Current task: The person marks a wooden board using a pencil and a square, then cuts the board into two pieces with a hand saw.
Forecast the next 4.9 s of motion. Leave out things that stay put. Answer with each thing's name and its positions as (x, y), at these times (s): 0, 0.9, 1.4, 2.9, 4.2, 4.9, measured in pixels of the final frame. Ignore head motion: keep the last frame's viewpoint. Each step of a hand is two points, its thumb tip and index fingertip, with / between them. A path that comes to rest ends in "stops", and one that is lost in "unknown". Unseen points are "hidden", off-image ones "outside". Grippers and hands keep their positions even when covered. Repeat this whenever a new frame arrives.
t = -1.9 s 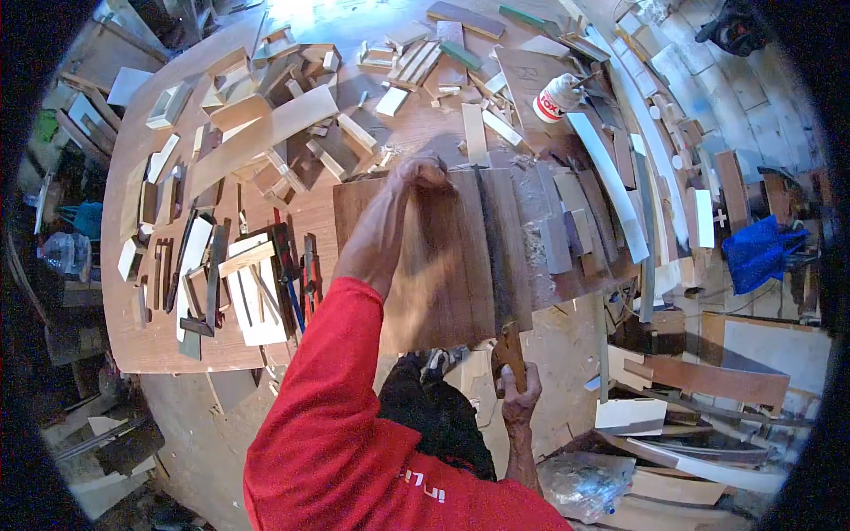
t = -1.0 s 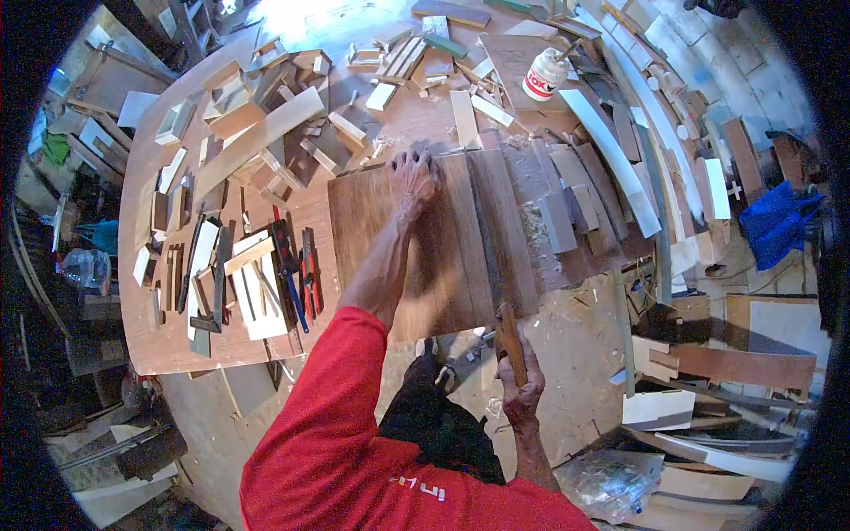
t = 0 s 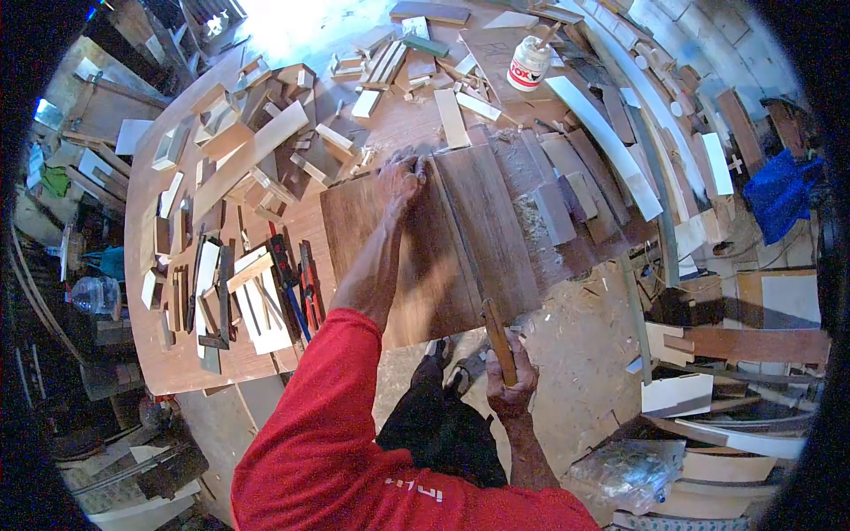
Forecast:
hand saw with wooden handle: (473, 272) (465, 270) (459, 258) (461, 258) (463, 264) (456, 255)
right hand: (491, 358)/(508, 334) (482, 353)/(499, 329) (484, 340)/(498, 318) (492, 336)/(503, 312) (491, 347)/(496, 328) (487, 334)/(493, 311)

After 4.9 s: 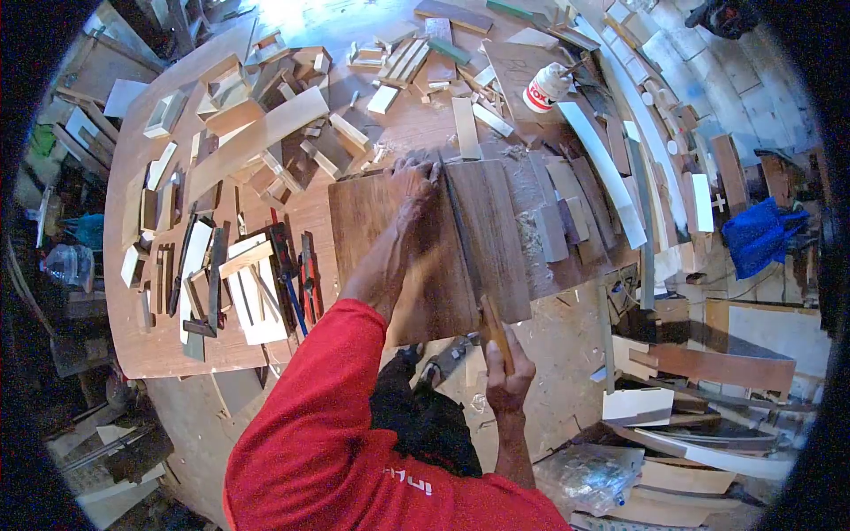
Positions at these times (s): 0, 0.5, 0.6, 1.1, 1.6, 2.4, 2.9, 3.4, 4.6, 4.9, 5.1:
hand saw with wooden handle: (473, 268) (470, 251) (472, 256) (471, 254) (470, 269) (481, 278) (475, 283) (470, 266) (473, 279) (474, 276) (466, 247)
right hand: (497, 343)/(501, 322) (493, 321)/(501, 304) (492, 329)/(497, 312) (492, 329)/(498, 311) (486, 345)/(496, 324) (498, 354)/(508, 335) (491, 359)/(502, 338) (484, 343)/(492, 324) (492, 355)/(498, 333) (491, 356)/(497, 336) (484, 325)/(488, 308)

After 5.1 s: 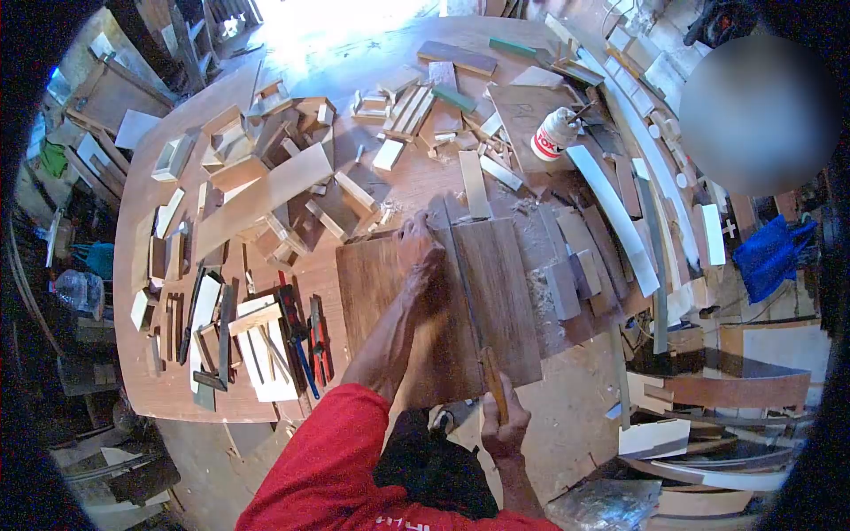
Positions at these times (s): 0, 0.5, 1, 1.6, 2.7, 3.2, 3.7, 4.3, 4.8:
hand saw with wooden handle: (475, 319) (481, 348) (478, 327) (483, 341) (485, 373) (478, 340) (486, 361) (482, 345) (489, 386)
left hand: (432, 233)/(428, 214) (426, 228)/(419, 212) (434, 310)/(432, 286) (448, 322)/(441, 296) (446, 315)/(436, 288) unknown
right hand: (493, 397)/(498, 378) (498, 424)/(506, 402) (489, 396)/(498, 373) (496, 402)/(505, 380) (496, 430)/(507, 409) (493, 394)/(504, 373) (497, 420)/(508, 399) (494, 401)/(505, 383) (501, 442)/(512, 421)

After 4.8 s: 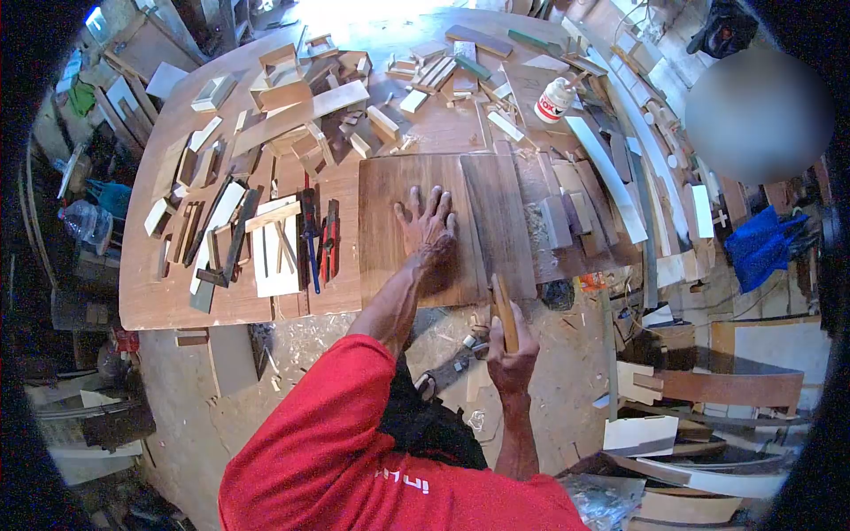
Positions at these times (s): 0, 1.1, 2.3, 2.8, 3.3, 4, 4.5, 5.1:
hand saw with wooden handle: (487, 254) (486, 241) (490, 256) (484, 231) (489, 259) (489, 256) stops
right hand: (497, 316)/(508, 297) (494, 300)/(505, 282) (499, 324)/(510, 305) (495, 290)/(504, 277) (501, 322)/(511, 304) (499, 320)/(509, 303) (504, 309)/(512, 291) (508, 314)/(515, 296)

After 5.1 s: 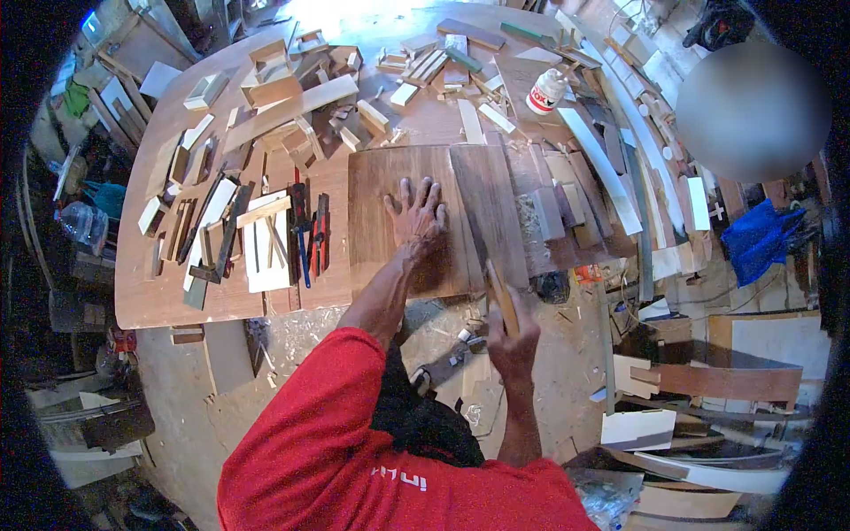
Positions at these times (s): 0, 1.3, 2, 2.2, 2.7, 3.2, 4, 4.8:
hand saw with wooden handle: (479, 243) (483, 262) (480, 252) (482, 261) (479, 246) (478, 252) (485, 227) (488, 260)
right hand: (497, 305)/(504, 287) (497, 328)/(507, 308) (491, 319)/(501, 300) (495, 320)/(506, 304) (491, 314)/(500, 296) (490, 331)/(501, 316) (505, 284)/(515, 269) (505, 327)/(514, 309)

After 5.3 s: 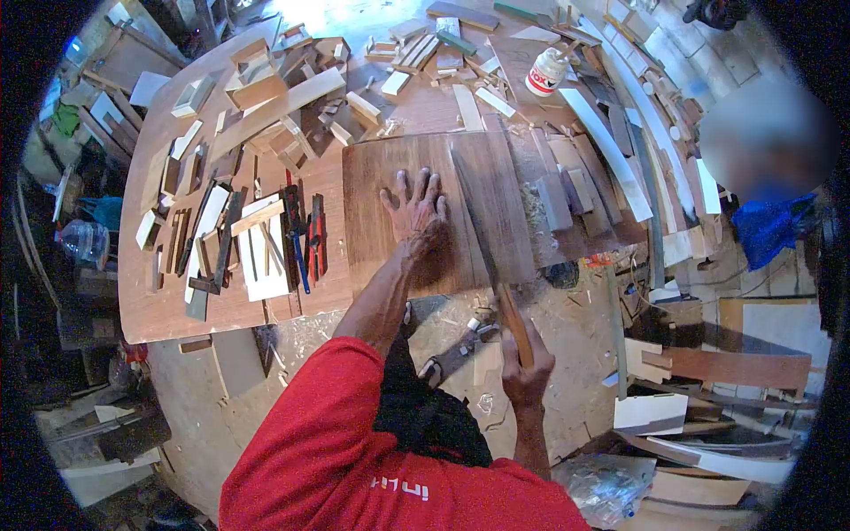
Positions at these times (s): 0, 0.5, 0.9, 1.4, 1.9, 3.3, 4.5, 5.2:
hand saw with wooden handle: (489, 260) (491, 265) (482, 241) (485, 247) (485, 259) (478, 239) (479, 248) (480, 269)
right hand: (510, 333)/(521, 314) (509, 339)/(517, 321) (498, 315)/(512, 291) (499, 310)/(510, 292) (499, 326)/(511, 305) (491, 310)/(501, 295) (493, 318)/(508, 295) (491, 341)/(504, 322)

